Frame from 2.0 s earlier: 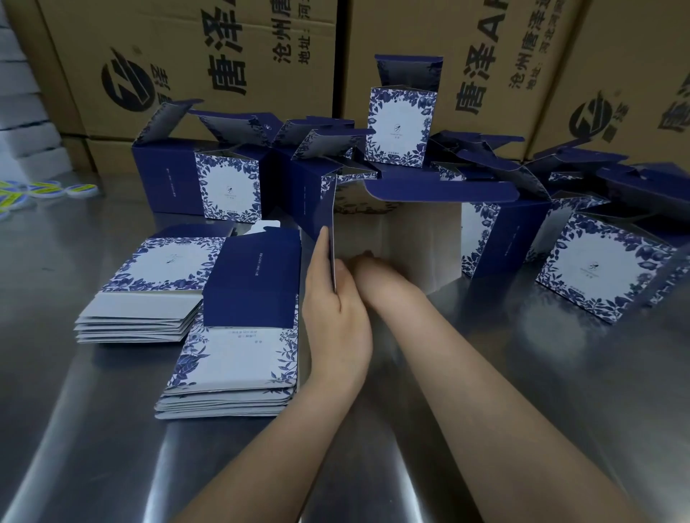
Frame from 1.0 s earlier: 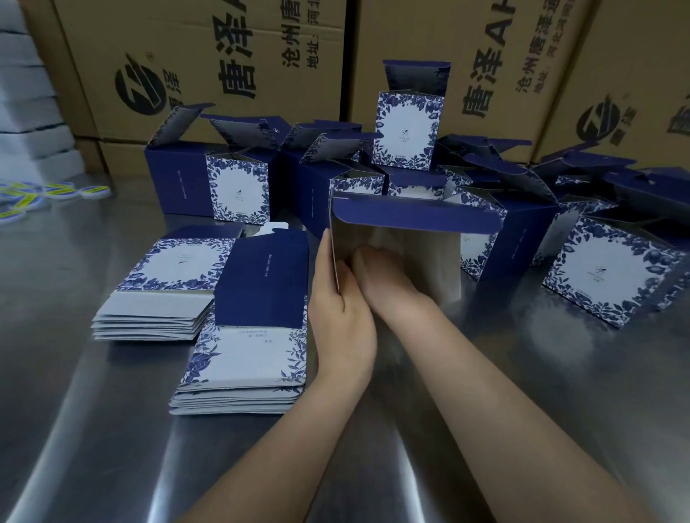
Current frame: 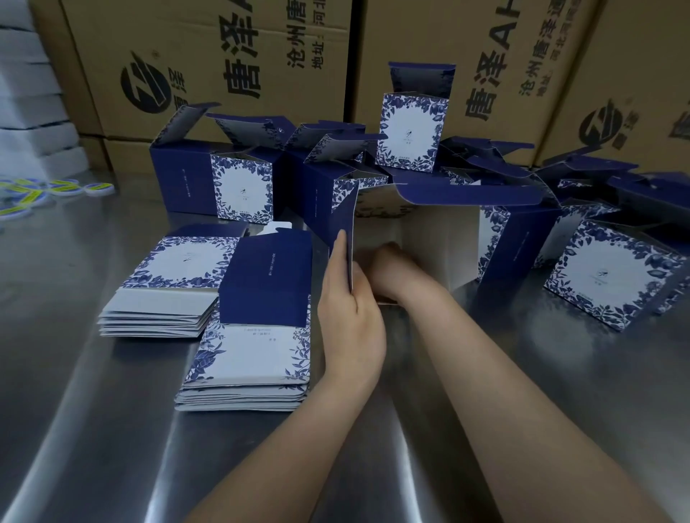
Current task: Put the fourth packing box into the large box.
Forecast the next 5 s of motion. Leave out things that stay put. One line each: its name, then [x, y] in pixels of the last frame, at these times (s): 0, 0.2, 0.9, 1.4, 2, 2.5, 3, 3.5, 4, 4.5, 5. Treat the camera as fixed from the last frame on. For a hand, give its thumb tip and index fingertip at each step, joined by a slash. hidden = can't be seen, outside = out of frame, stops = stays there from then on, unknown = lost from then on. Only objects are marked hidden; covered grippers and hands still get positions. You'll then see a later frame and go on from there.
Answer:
navy and white floral packing box: [415, 239] [412, 246] [414, 240] [403, 231] [408, 255] [415, 281] [407, 294] [404, 295] [399, 297] stops
left hand: [347, 266]/[341, 235] [349, 269]/[337, 228] [348, 264]/[342, 232] [346, 257]/[325, 205] [342, 252]/[338, 223] [349, 252]/[344, 237] [357, 233]/[365, 198] [358, 208]/[395, 215] [357, 271]/[381, 224] [361, 248]/[372, 240] [354, 256]/[364, 251]
right hand: [354, 264]/[361, 276] [353, 255]/[357, 266] [349, 275]/[355, 269] [379, 236]/[349, 224] [499, 210]/[484, 189] [465, 229]/[491, 194] [454, 227]/[469, 175] [446, 228]/[445, 175] [437, 246]/[446, 176] [424, 246]/[414, 238] [426, 261]/[417, 244]

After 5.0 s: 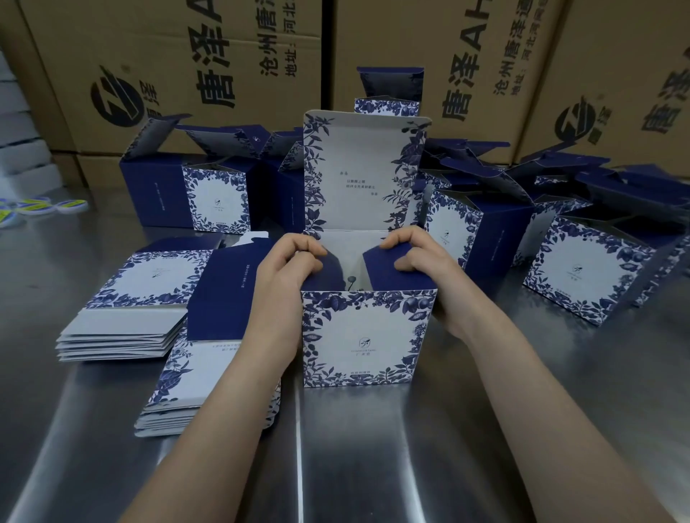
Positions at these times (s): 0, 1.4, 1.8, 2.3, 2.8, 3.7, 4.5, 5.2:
navy and white floral packing box: [364, 303] [364, 298] [364, 297] [360, 288] [357, 280] [353, 276] stops
left hand: [319, 265]/[328, 259] [318, 250]/[313, 216] [304, 242]/[326, 229] [315, 244]/[324, 226] [333, 255]/[312, 222] [325, 260]/[339, 244] [336, 259]/[339, 246] [330, 257]/[335, 248]
right hand: [395, 266]/[384, 249] [398, 250]/[404, 222] [417, 250]/[388, 235] [402, 247]/[387, 237] [403, 240]/[391, 243] [376, 264]/[373, 244] [378, 260]/[381, 246] [380, 258]/[379, 242]

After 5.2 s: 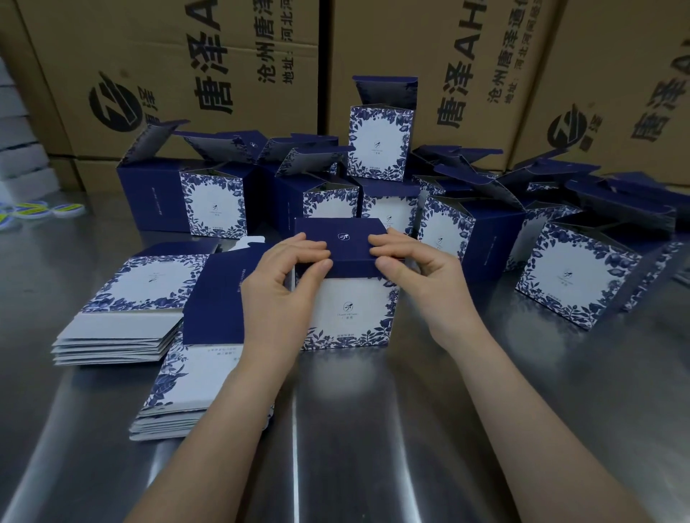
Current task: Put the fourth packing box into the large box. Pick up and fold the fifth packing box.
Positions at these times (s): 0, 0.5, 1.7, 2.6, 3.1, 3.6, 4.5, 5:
navy and white floral packing box: [346, 281] [345, 280] [345, 280] [366, 267] [444, 277] [528, 285] [515, 262] [521, 267]
left hand: [325, 263]/[330, 254] [343, 261]/[346, 254] [303, 258]/[310, 227] [308, 267]/[323, 262] [363, 317]/[367, 326] [361, 322]/[369, 329] [313, 288]/[317, 272] [286, 324]/[259, 278]
right hand: [374, 264]/[372, 248] [361, 264]/[363, 249] [373, 266]/[371, 246] [380, 258]/[385, 240] [459, 259]/[468, 240] [538, 268]/[551, 254] [502, 240]/[521, 205] [350, 299]/[333, 290]

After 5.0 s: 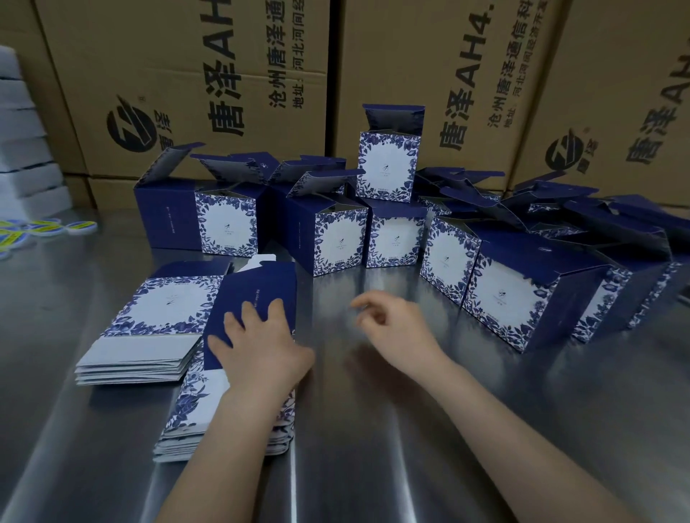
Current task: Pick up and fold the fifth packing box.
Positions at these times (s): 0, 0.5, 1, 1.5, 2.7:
navy and white floral packing box: [215, 315] [252, 317] [293, 318] [345, 283] [395, 204]
left hand: [301, 343]/[273, 298] [334, 330]/[310, 301] [373, 325]/[348, 297] [311, 292]/[254, 265] [377, 316]/[342, 234]
right hand: [364, 319]/[347, 310] [355, 304]/[351, 298] [358, 319]/[340, 305] [413, 282]/[398, 267] [438, 241]/[421, 219]

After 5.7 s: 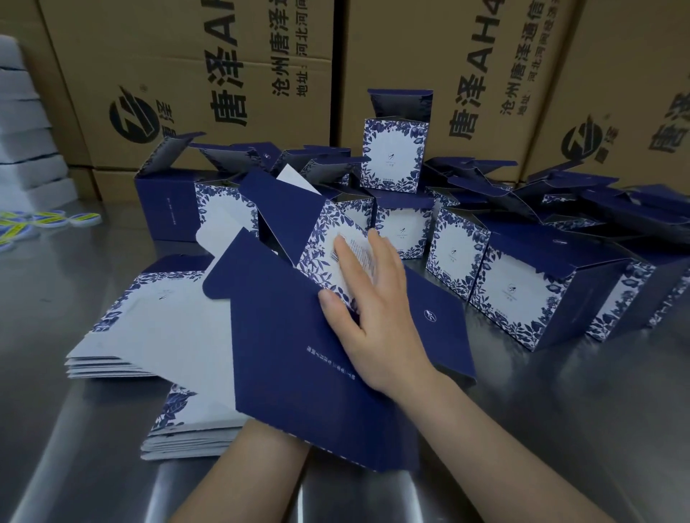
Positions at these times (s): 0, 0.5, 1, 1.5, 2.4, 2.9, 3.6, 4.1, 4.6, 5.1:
navy and white floral packing box: [313, 318] [313, 293] [328, 270] [337, 242] [371, 232] [379, 231] [376, 237] [372, 242] [371, 242] [378, 246]
right hand: [326, 289]/[336, 234] [362, 274]/[354, 236] [329, 347]/[358, 215] [379, 282]/[406, 198] [429, 247]/[422, 227] [440, 245]/[450, 215] [427, 252]/[462, 213] [424, 247]/[428, 211] [416, 252]/[425, 218] [413, 263]/[454, 185]

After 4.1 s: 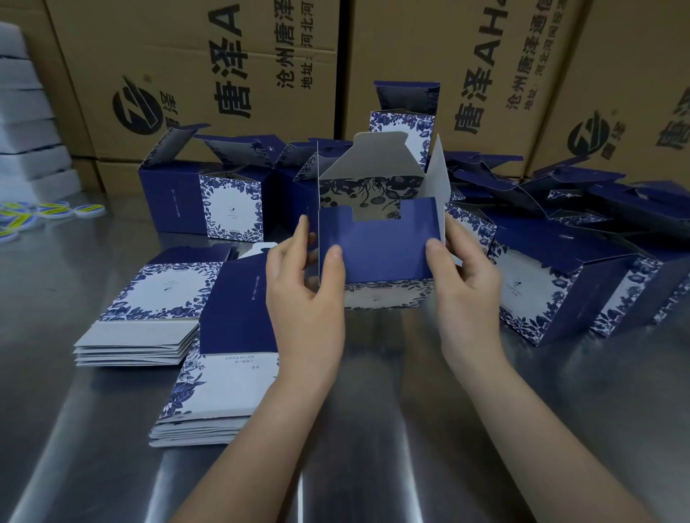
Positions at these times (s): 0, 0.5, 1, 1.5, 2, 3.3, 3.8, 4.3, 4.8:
navy and white floral packing box: [379, 234] [378, 235] [386, 239] [403, 250] [398, 257] [406, 273] [402, 278] stops
left hand: [331, 247]/[305, 209] [328, 253]/[312, 216] [324, 258]/[303, 205] [360, 276]/[364, 230] [368, 270]/[382, 240] [361, 255]/[370, 219] [353, 244]/[361, 220] [347, 244]/[358, 216] [342, 247]/[350, 218]
right hand: [431, 240]/[435, 204] [423, 245]/[433, 212] [421, 256]/[464, 177] [452, 239]/[450, 192] [471, 245]/[452, 196] [439, 233]/[459, 187] [442, 229]/[437, 204] [445, 228]/[434, 205] [440, 231]/[428, 200]

